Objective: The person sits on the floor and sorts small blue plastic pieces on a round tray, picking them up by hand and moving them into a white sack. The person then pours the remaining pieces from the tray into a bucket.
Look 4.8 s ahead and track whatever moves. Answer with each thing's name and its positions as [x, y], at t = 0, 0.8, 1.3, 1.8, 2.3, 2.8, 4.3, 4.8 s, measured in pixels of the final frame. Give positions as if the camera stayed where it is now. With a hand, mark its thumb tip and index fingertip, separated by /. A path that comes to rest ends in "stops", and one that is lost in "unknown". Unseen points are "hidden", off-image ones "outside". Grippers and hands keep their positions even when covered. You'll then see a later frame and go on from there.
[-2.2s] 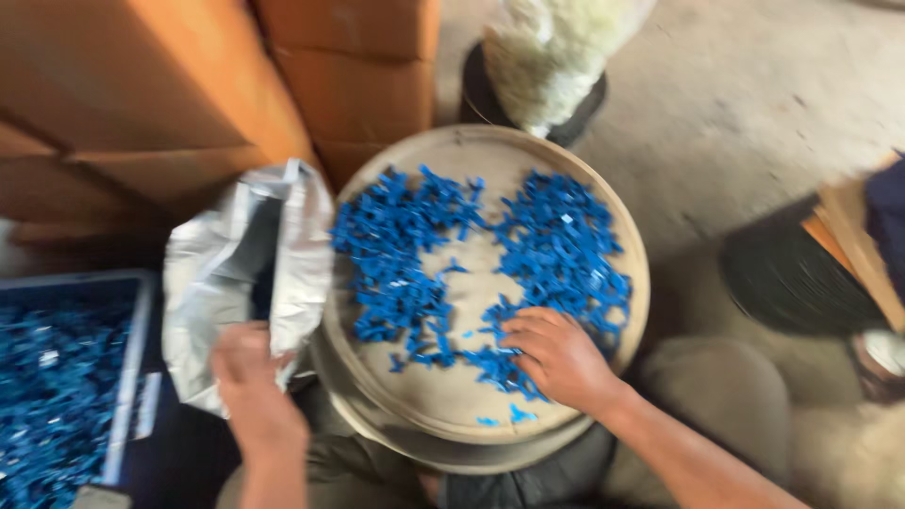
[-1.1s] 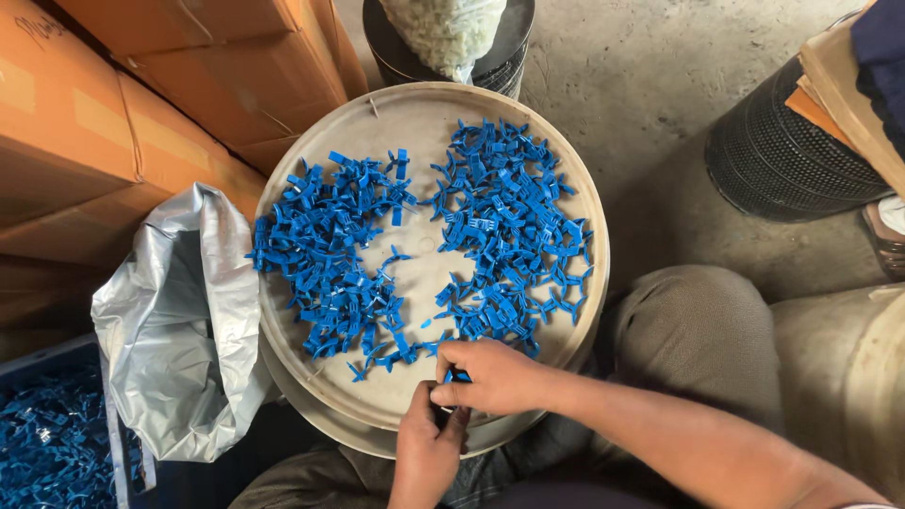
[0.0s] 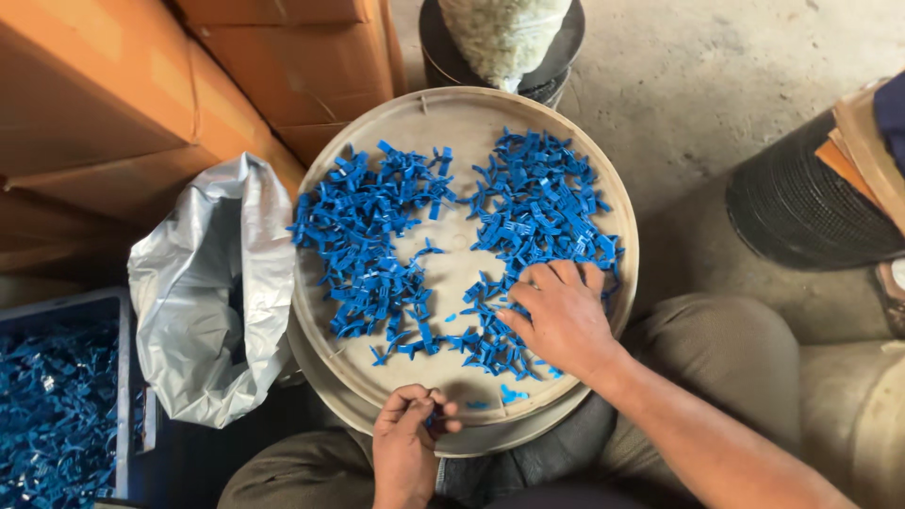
handful of blue plastic pieces: [433, 420] [464, 388] [485, 410] [417, 430] [420, 395] [442, 417] [442, 401] [424, 423]
left hand: [426, 399]/[427, 389] [469, 382]/[478, 374] [497, 436]/[486, 432] [405, 411]/[412, 402] [420, 404]/[420, 386] [443, 404]/[447, 390] [458, 386]/[458, 396] [414, 401]/[426, 385]
right hand: [506, 320]/[517, 303] [483, 388]/[486, 372] [474, 423]/[479, 407] [473, 372]/[471, 352] [434, 410]/[422, 396] [473, 355]/[479, 335] [493, 372]/[495, 362] [449, 321]/[440, 316]

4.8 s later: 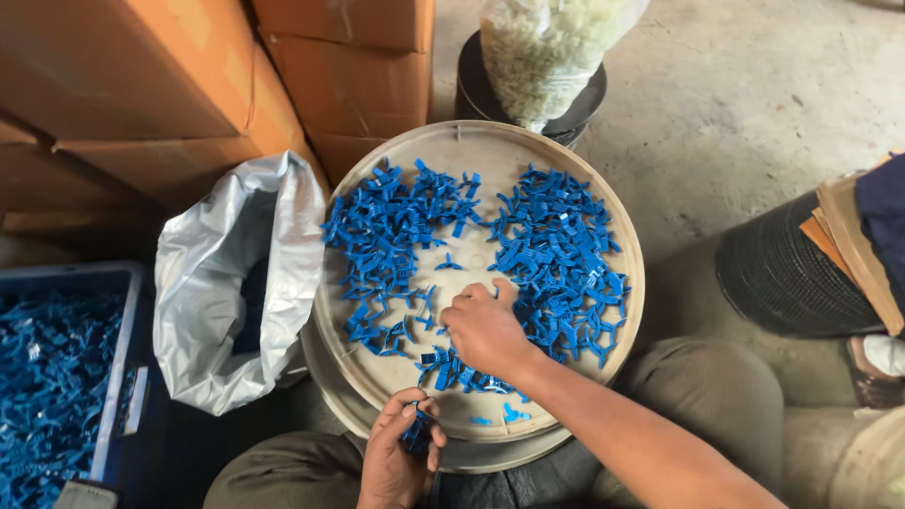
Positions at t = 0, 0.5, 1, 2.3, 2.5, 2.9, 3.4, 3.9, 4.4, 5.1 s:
handful of blue plastic pieces: [416, 430] [423, 437] [418, 437] [446, 436] [440, 446] [441, 450] [428, 443] [466, 448] [409, 444] [396, 429]
left hand: [409, 406]/[421, 392] [428, 412]/[430, 406] [418, 407]/[423, 409] [458, 413]/[464, 412] [446, 410]/[453, 412] [442, 408]/[454, 407] [420, 406]/[431, 414] [462, 415]/[475, 425] [392, 419]/[406, 421] [387, 410]/[389, 403]
right hand: [452, 330]/[443, 325] [476, 389]/[472, 371] [462, 330]/[477, 331] [486, 384]/[492, 376] [502, 364]/[507, 361] [518, 362]/[516, 350] [454, 396]/[449, 375] [487, 430]/[481, 425] [479, 373]/[477, 346] [512, 372]/[512, 361]

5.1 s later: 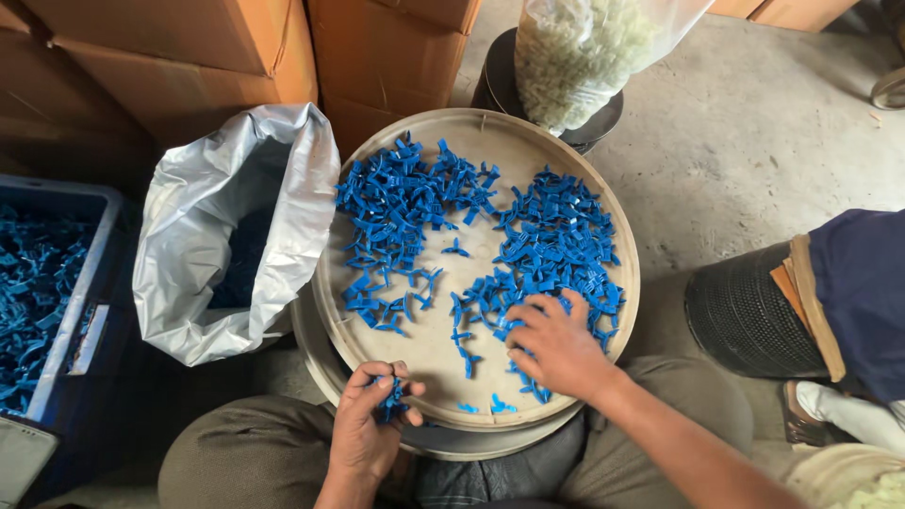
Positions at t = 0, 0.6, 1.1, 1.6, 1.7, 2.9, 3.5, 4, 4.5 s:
handful of blue plastic pieces: [392, 400] [401, 405] [462, 417] [413, 424] [407, 419] [423, 427] [429, 425] [440, 432] [439, 430]
left hand: [386, 380]/[388, 373] [432, 403]/[435, 395] [466, 442]/[469, 436] [417, 393]/[431, 387] [406, 384]/[417, 372] [418, 377]/[431, 390] [433, 383]/[441, 390] [451, 398]/[464, 396] [449, 396]/[456, 414]
right hand: [514, 361]/[515, 350] [453, 421]/[451, 406] [458, 424]/[457, 402] [498, 363]/[503, 334] [487, 345]/[480, 316] [442, 397]/[435, 388] [482, 358]/[473, 366] [474, 358]/[459, 380] [473, 365]/[456, 389]

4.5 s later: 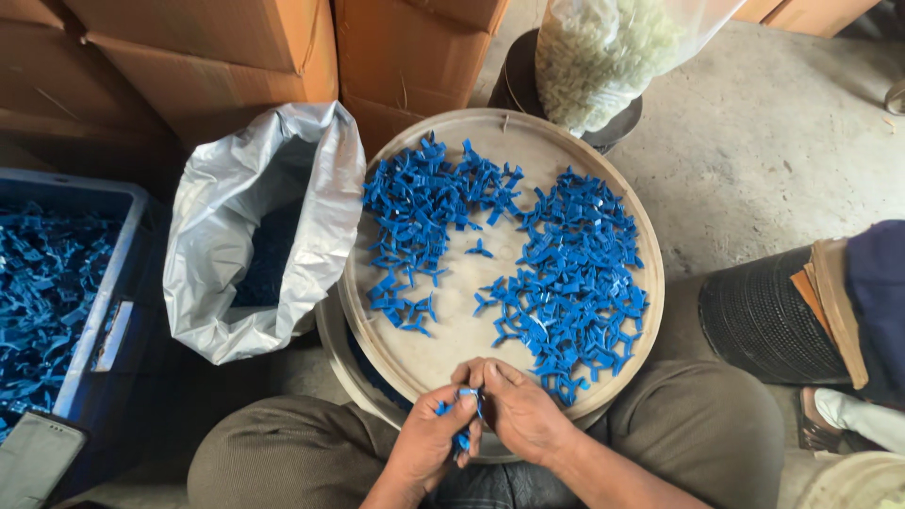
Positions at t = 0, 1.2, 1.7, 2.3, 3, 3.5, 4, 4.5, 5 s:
handful of blue plastic pieces: [460, 428] [439, 415] [414, 398] hidden hidden hidden hidden hidden hidden
left hand: [470, 395]/[476, 413] [449, 386]/[452, 389] [385, 363]/[420, 371] [207, 202]/[195, 202] [523, 319]/[486, 274] [531, 211]/[553, 173] [479, 226]/[491, 219] [458, 347]/[461, 340] [452, 359]/[455, 317]
right hand: [496, 364]/[478, 388] [518, 389]/[504, 386] [548, 348]/[543, 331] [602, 294]/[608, 277] [626, 254]/[626, 241] [618, 257]/[621, 238] [616, 261]/[618, 242] [581, 311]/[591, 251] [562, 269]/[564, 237]

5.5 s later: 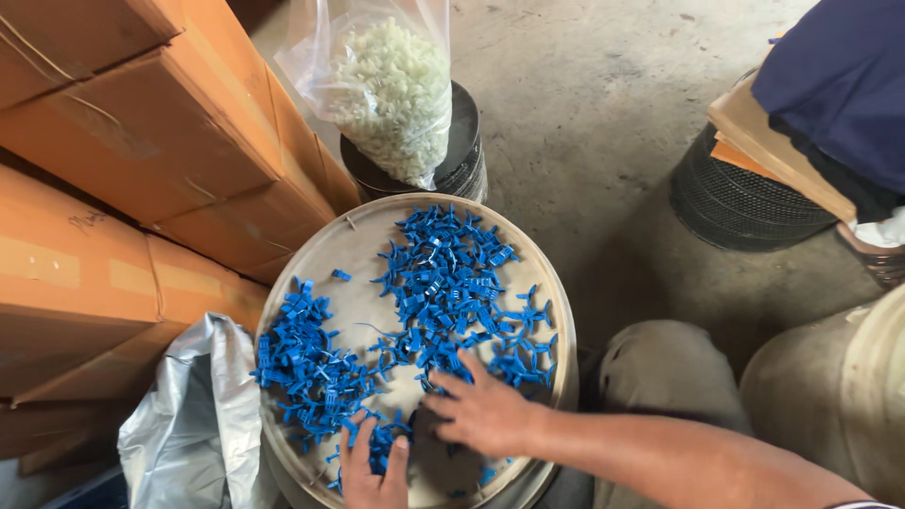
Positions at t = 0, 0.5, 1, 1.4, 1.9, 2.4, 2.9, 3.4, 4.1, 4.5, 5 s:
handful of blue plastic pieces: hidden hidden hidden [410, 450] outside outside [450, 502] [448, 492] [457, 475] [451, 502] [447, 460]
left hand: [402, 441]/[372, 422] [379, 436]/[366, 418] [413, 459]/[391, 432] [413, 470]/[391, 441] outside/[471, 464] [478, 500]/[458, 454] [436, 495]/[439, 469] [445, 484]/[445, 460] [472, 480]/[470, 474] [436, 489]/[447, 480] [454, 459]/[462, 445]
right hand: [459, 440]/[437, 432] [474, 397]/[462, 359] [432, 475]/[428, 436] [460, 443]/[451, 430] [459, 489]/[443, 471] outside/[448, 492] [442, 434]/[443, 417] [451, 464]/[452, 450] [447, 499]/[444, 473] [470, 396]/[464, 374] [467, 439]/[468, 443]

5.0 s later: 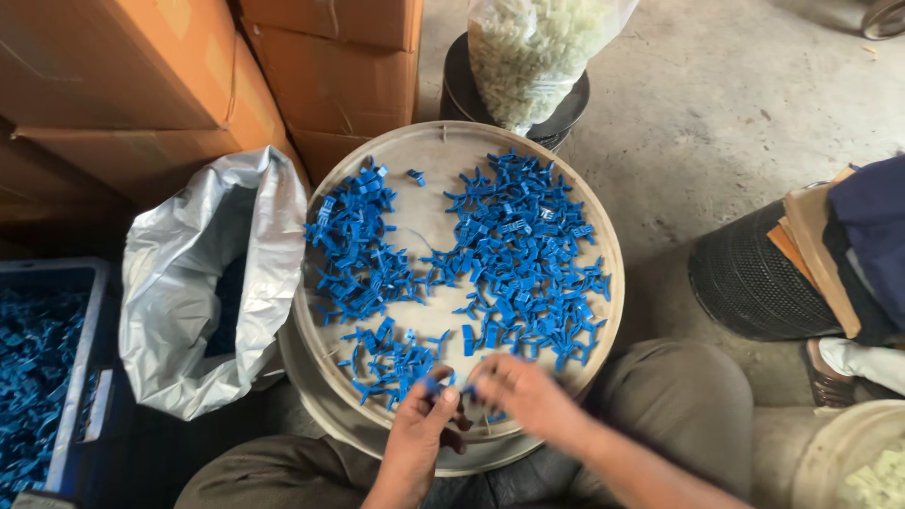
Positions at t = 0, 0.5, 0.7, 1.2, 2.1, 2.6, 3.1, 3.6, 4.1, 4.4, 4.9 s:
handful of blue plastic pieces: [437, 394] [437, 415] [429, 451] [391, 441] [390, 440] [406, 430] [418, 414] [424, 413] [417, 398] [415, 407] [406, 412]
left hand: [449, 396]/[454, 386] [448, 400]/[440, 413] [433, 411]/[441, 425] [381, 422]/[387, 416] [382, 420]/[391, 410] [431, 422]/[419, 395] [429, 406]/[423, 400] [434, 414]/[429, 399] [417, 393]/[420, 393] [403, 399]/[407, 399] [386, 388]/[402, 391]
right hand: [476, 380]/[472, 384] [483, 373]/[495, 371] [498, 362]/[503, 336] [446, 372]/[441, 361] [459, 387]/[461, 369] [469, 379]/[471, 376] [460, 381]/[466, 371] [438, 421]/[442, 404] [442, 406]/[436, 386] [443, 409]/[433, 403] [477, 359]/[470, 326]

